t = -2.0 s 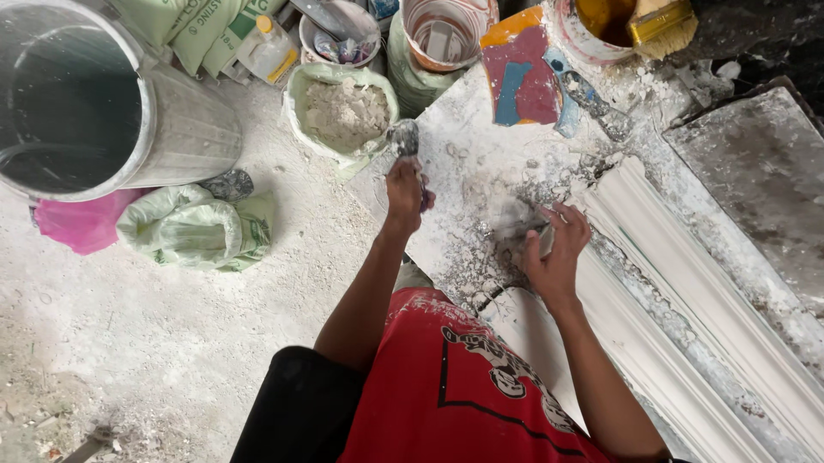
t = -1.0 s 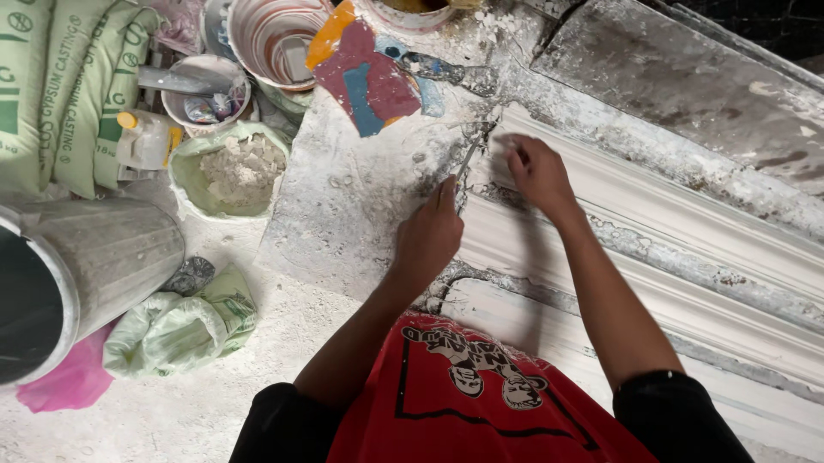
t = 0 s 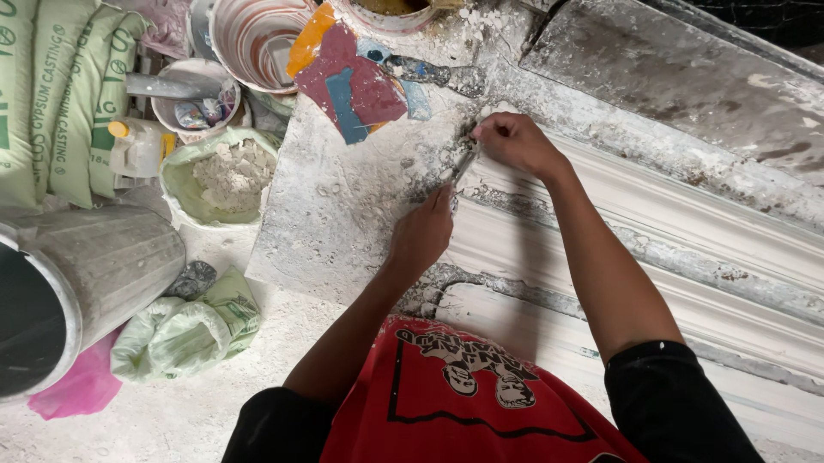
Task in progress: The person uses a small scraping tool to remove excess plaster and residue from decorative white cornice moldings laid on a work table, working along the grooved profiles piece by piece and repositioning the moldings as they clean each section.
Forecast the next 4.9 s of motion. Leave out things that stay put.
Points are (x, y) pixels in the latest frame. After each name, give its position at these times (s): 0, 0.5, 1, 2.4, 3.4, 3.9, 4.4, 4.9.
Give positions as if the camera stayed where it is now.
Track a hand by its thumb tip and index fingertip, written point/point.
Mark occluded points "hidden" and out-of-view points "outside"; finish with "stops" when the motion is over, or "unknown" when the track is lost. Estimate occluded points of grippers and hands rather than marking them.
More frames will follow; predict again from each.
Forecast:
small metal scraper with purple handle: (458, 175) (461, 172) (460, 164) (458, 132) (433, 158) (449, 136) (332, 166) (347, 180)
left hand: (445, 213)/(444, 186) (448, 205)/(449, 179) (445, 191)/(450, 168) (450, 138)/(450, 133) (419, 184)/(433, 162) (434, 164)/(445, 142) (342, 192)/(332, 168) (343, 180)/(351, 171)
right hand: (472, 132)/(479, 144) (506, 124)/(518, 123) (505, 145)/(496, 126) (497, 148)/(498, 144) (500, 147)/(498, 140) (501, 144)/(500, 136) (484, 109)/(498, 79) (477, 163)/(483, 139)

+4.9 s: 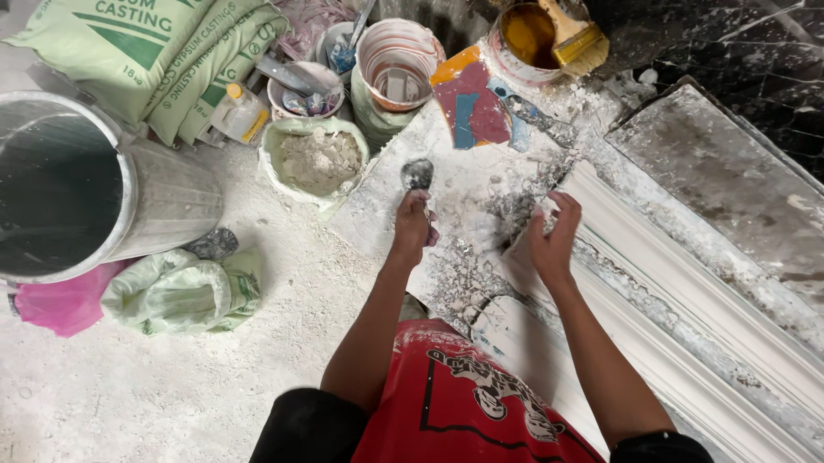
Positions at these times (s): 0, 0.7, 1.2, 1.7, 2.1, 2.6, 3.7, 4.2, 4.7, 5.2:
small metal scraper with purple handle: (418, 192) (539, 196) (601, 247) (614, 247) (615, 235) (590, 212) (553, 214) (551, 180) (561, 196) (596, 214)
left hand: (416, 190)/(424, 186) (537, 221)/(533, 200) (575, 252)/(572, 227) (579, 246)/(589, 229) (588, 234)/(592, 221) (559, 216)/(559, 207) (554, 217)/(555, 227) (557, 189)/(541, 182) (550, 195)/(550, 195) (594, 225)/(586, 218)
right hand: (538, 212)/(550, 194) (560, 265)/(559, 266) (605, 273)/(613, 244) (622, 263)/(617, 242) (628, 253)/(622, 232) (601, 227)/(593, 207) (549, 257)/(562, 236) (641, 343)/(667, 333) (635, 351)/(659, 340) (632, 347)/(657, 336)

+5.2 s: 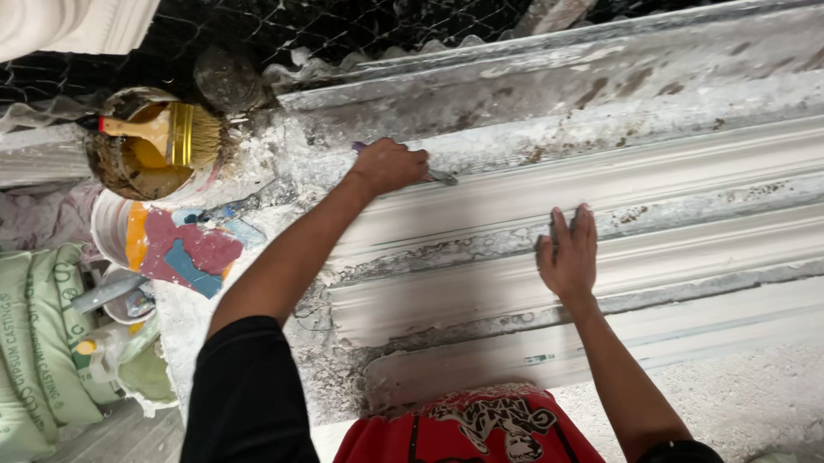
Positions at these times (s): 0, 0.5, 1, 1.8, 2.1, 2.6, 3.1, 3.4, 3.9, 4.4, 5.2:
small metal scraper with purple handle: (415, 168) (447, 150) (482, 139) (514, 136) (570, 121) (604, 115) (605, 111) (620, 106) (679, 101) (707, 96) (787, 85)
left hand: (421, 180)/(412, 177) (457, 159)/(455, 156) (488, 149)/(491, 144) (522, 147)/(524, 146) (581, 131)/(580, 134) (607, 126)/(608, 126) (605, 125)/(613, 117) (628, 118)/(625, 117) (691, 123)/(694, 105) (715, 100)/(709, 101) (790, 99)/(802, 89)
right hand: (546, 238)/(556, 210) (529, 232)/(537, 206) (661, 206)/(671, 182) (665, 207)/(679, 182) (666, 204)/(681, 180) (633, 212)/(650, 183) (793, 176)/(814, 147) (792, 173)/(815, 142) (788, 182)/(816, 147) (767, 188)/(790, 156) outside

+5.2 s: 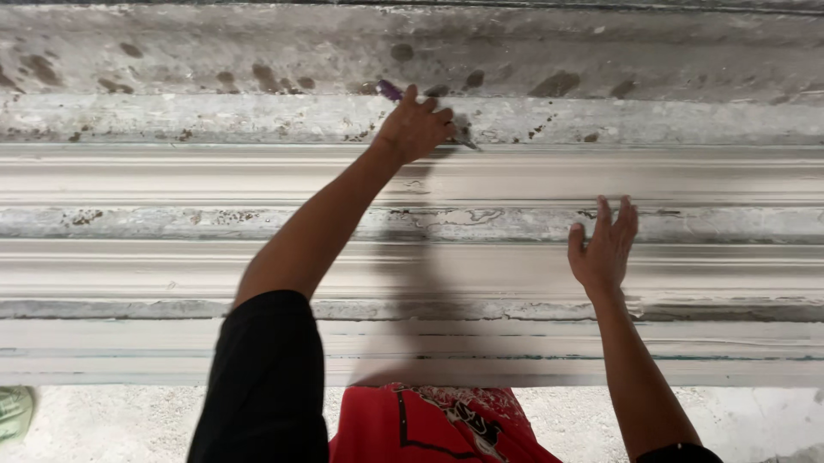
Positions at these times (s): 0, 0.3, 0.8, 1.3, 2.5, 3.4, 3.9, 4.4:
small metal scraper with purple handle: (434, 120) (417, 118) (439, 117) (565, 118) (788, 139) (784, 122) (796, 125) (640, 188)
left hand: (436, 135)/(455, 126) (418, 136)/(438, 128) (448, 132)/(459, 127) (570, 132)/(580, 126) (800, 152)/(790, 150) (782, 124)/(793, 104) (776, 141)/(789, 130) (640, 204)/(635, 178)
right hand: (577, 225)/(602, 197) (572, 224)/(601, 196) (607, 230)/(632, 204) (765, 224)/(791, 202) (727, 240)/(756, 214) (730, 238)/(749, 213) (730, 233)/(753, 208) (750, 213)/(774, 191)

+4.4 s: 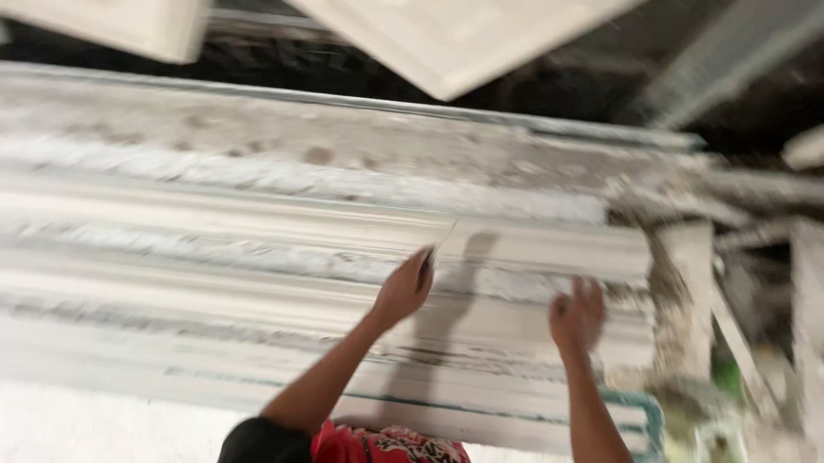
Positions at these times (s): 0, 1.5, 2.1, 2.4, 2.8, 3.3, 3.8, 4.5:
small metal scraper with purple handle: (431, 253) (79, 428) outside outside outside outside stops
left hand: (431, 267)/(429, 245) (92, 428)/(91, 424) outside outside outside outside outside outside
right hand: (561, 293)/(577, 274) (119, 338)/(113, 333) (65, 239)/(63, 222) (101, 206)/(116, 172) (106, 217)/(122, 181) (99, 216)/(117, 181) (99, 215)/(117, 180) (107, 216)/(124, 182)

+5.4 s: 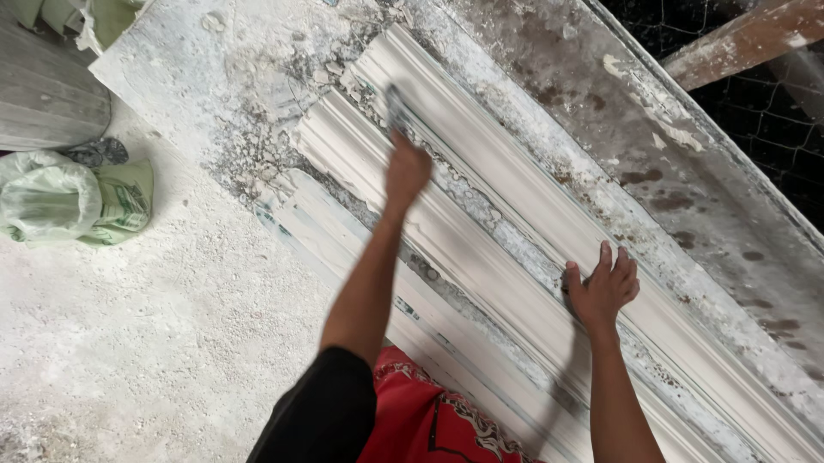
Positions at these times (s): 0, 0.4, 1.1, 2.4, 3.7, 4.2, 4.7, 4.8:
small metal scraper with purple handle: (399, 120) (369, 95) (399, 122) (399, 139) (414, 168) (468, 214) (491, 230) (501, 237)
left hand: (417, 150)/(389, 127) (398, 120)/(375, 100) (396, 111)/(412, 141) (378, 140)/(389, 140) (389, 166)/(414, 172) (452, 216)/(470, 216) (471, 231)/(488, 232) (485, 240)/(498, 243)
right hand: (568, 264)/(605, 242) (568, 263)/(605, 239) (557, 247)/(595, 224) (468, 315)/(494, 313) (462, 324)/(484, 321) (460, 323)/(483, 321) (458, 315)/(484, 314) (459, 313)/(487, 314)

